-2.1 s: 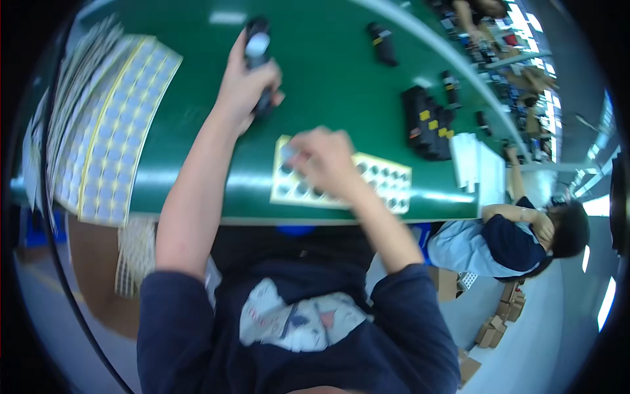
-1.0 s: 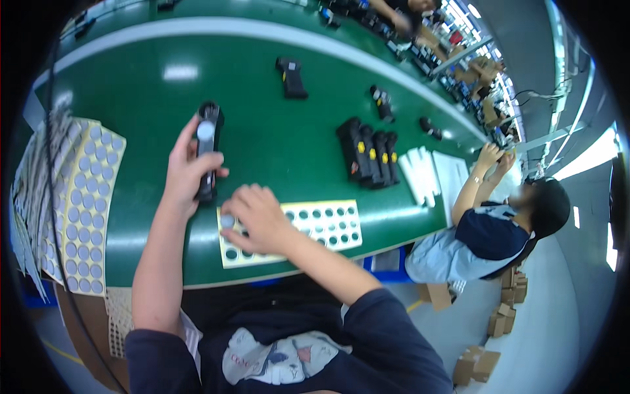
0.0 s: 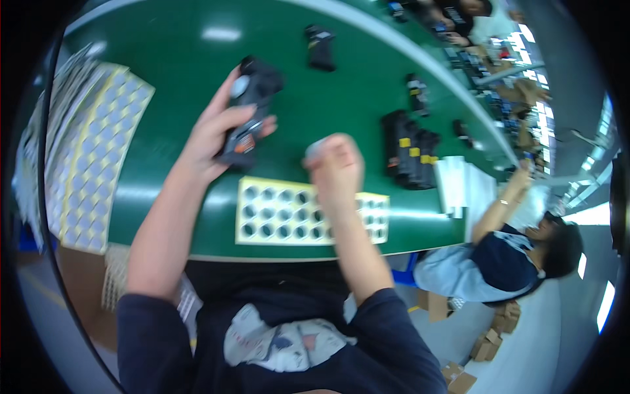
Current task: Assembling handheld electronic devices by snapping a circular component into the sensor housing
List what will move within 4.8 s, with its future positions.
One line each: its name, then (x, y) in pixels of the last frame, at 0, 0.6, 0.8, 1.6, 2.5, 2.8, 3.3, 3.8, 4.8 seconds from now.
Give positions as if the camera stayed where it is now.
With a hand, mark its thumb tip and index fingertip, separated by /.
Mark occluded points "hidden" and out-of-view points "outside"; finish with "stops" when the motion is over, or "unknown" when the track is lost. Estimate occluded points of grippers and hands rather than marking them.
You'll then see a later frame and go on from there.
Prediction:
black handheld device: (248, 111) (255, 129) (266, 130) (125, 34) stops
black handheld device: (320, 47) (320, 47) (320, 47) (320, 47) (320, 47) (320, 47) (320, 47) (251, 34) (269, 104)
yellow sheet of grey discs: (103, 158) (103, 158) (103, 158) (103, 158) (97, 160) (196, 181) (237, 177) stops
round grey disc: (315, 151) (268, 112) (269, 112) hidden hidden hidden hidden hidden hidden
left hand: (249, 111)/(247, 73) (241, 109)/(254, 88) (243, 110)/(257, 95) (294, 269)/(304, 228) (88, 208)/(63, 204) (130, 225)/(122, 222) (213, 120)/(215, 93) (256, 38)/(233, 27) (279, 128)/(261, 86)
right hand: (316, 148)/(325, 147) (270, 116)/(272, 114) (270, 109)/(278, 110) (333, 157)/(346, 165) (321, 168)/(327, 161) (329, 167)/(335, 155) (332, 231)/(332, 222) (310, 222)/(302, 199) (305, 201)/(295, 183)

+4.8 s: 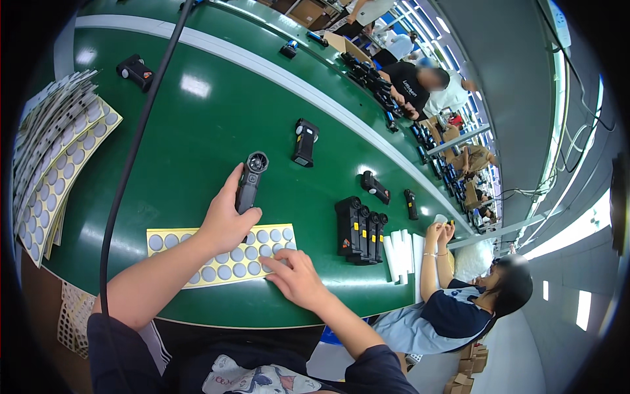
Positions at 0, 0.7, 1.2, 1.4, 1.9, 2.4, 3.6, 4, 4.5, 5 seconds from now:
black handheld device: (249, 189) (250, 191) (274, 224) (277, 230) (270, 184) (261, 196) (184, 96) (190, 80) stops
round grey disc: (254, 268) (286, 259) (271, 215) (264, 214) (242, 173) hidden hidden hidden hidden hidden
round grey disc: (239, 270) (239, 270) (239, 270) (239, 270) (239, 270) (276, 259) hidden hidden hidden hidden
round grey disc: (287, 246) (287, 246) (287, 246) (287, 246) (287, 246) (287, 246) (287, 246) (287, 246) (287, 282) (324, 265)
left hand: (255, 212)/(241, 168) (254, 215)/(231, 161) (261, 236)/(255, 168) (255, 246)/(254, 177) (246, 209)/(234, 156) (241, 186)/(238, 165) (175, 108)/(175, 92) (284, 226)/(294, 203) (284, 232)/(294, 212) (289, 239)/(292, 221)
right hand: (271, 277)/(264, 261) (278, 262)/(292, 257) (265, 216)/(270, 212) (258, 212)/(267, 211) (253, 282)/(249, 264) (267, 261)/(281, 258) (255, 290)/(261, 255) (289, 291)/(286, 275) (289, 293)/(286, 278) (321, 267)/(331, 265)

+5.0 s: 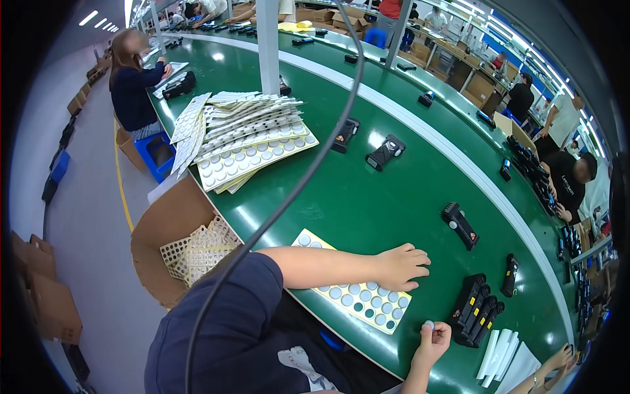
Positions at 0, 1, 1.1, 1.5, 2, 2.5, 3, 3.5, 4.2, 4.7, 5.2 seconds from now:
black handheld device: (510, 275) (510, 275) (510, 275) (510, 275) (510, 275) (510, 275) (510, 275) (510, 275) (510, 275) (481, 231) (457, 221)
round grey disc: (429, 326) (420, 270) (420, 267) (421, 267) (417, 262) (415, 262) (415, 263) (413, 262) (421, 252) (427, 261) (433, 269)
left hand: (414, 287)/(424, 275) (412, 271)/(430, 267) (413, 269)/(428, 266) (413, 267)/(429, 262) (411, 264)/(426, 257) (407, 264)/(415, 255) (408, 265)/(417, 256) (407, 264)/(414, 257) (412, 227)/(415, 227) (458, 235)/(464, 204) (441, 228)/(427, 185)
right hand: (426, 326)/(434, 328) (416, 266)/(424, 268) (417, 265)/(423, 266) (420, 265)/(424, 263) (417, 264)/(419, 263) (413, 263)/(419, 263) (414, 262)/(420, 264) (412, 262)/(419, 263) (419, 253)/(424, 258) (410, 261)/(416, 262) (430, 267)/(436, 270)

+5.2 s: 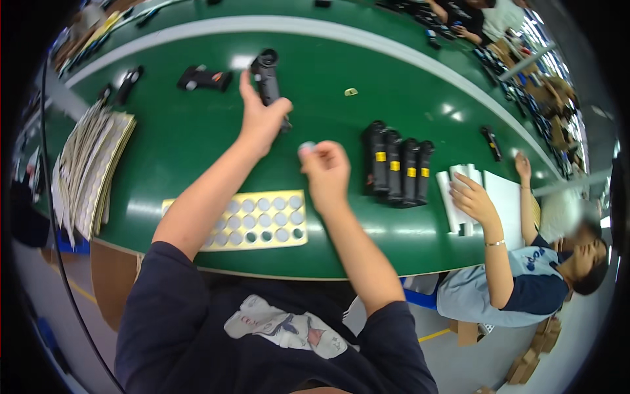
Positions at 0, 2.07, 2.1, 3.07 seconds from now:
black handheld device: (269, 89) (273, 170) (276, 175) (235, 81)
round grey disc: (307, 150) (337, 186) (334, 185) hidden
left hand: (288, 103)/(248, 74) (261, 149)/(277, 130) (263, 153)/(281, 133) (245, 104)/(236, 85)
right hand: (301, 150)/(312, 149) (329, 193)/(341, 189) (332, 191)/(342, 186) (279, 188)/(292, 192)

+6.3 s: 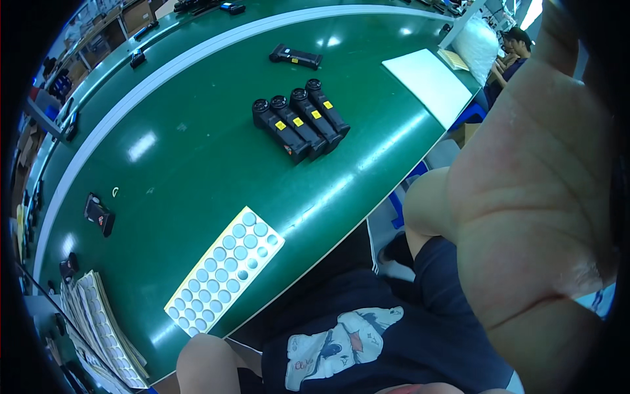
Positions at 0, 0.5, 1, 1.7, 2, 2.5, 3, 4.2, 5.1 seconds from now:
black handheld device: (296, 57) (296, 57) (296, 57) (296, 57) (296, 57) (296, 57) (296, 57) (296, 57) (229, 81)

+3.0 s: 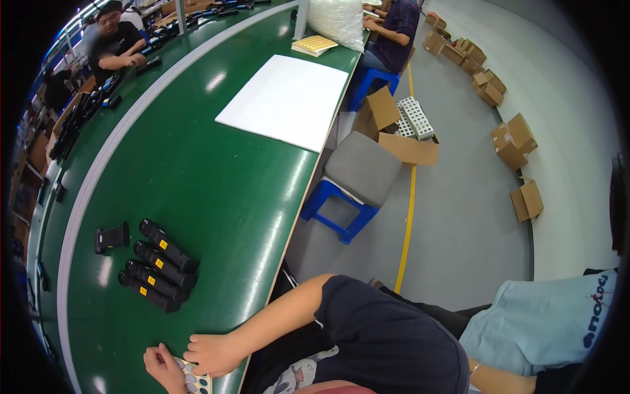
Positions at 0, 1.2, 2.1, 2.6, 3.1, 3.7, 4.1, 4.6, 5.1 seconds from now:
black handheld device: (112, 238) (112, 238) (94, 278) (94, 291) (85, 347) outside (154, 366) (147, 371) (124, 388)
round grey disc: hidden hidden hidden hidden (175, 347) (161, 366) (156, 382) (144, 370) (124, 361)
left hand: (158, 346)/(162, 356) (116, 294)/(106, 293) (109, 267)/(98, 270) (90, 272)/(97, 286) (92, 307)/(86, 306) (148, 362)/(114, 347) (173, 365)/(130, 349) (170, 365)/(125, 346) (138, 355)/(122, 346)
right hand: (212, 377)/(202, 368) (190, 365)/(183, 359) (196, 373)/(190, 370) (201, 373)/(191, 370) (179, 352)/(175, 339) (166, 365)/(164, 351) (162, 374)/(157, 362) (154, 366)/(156, 354) (212, 383)/(200, 386)

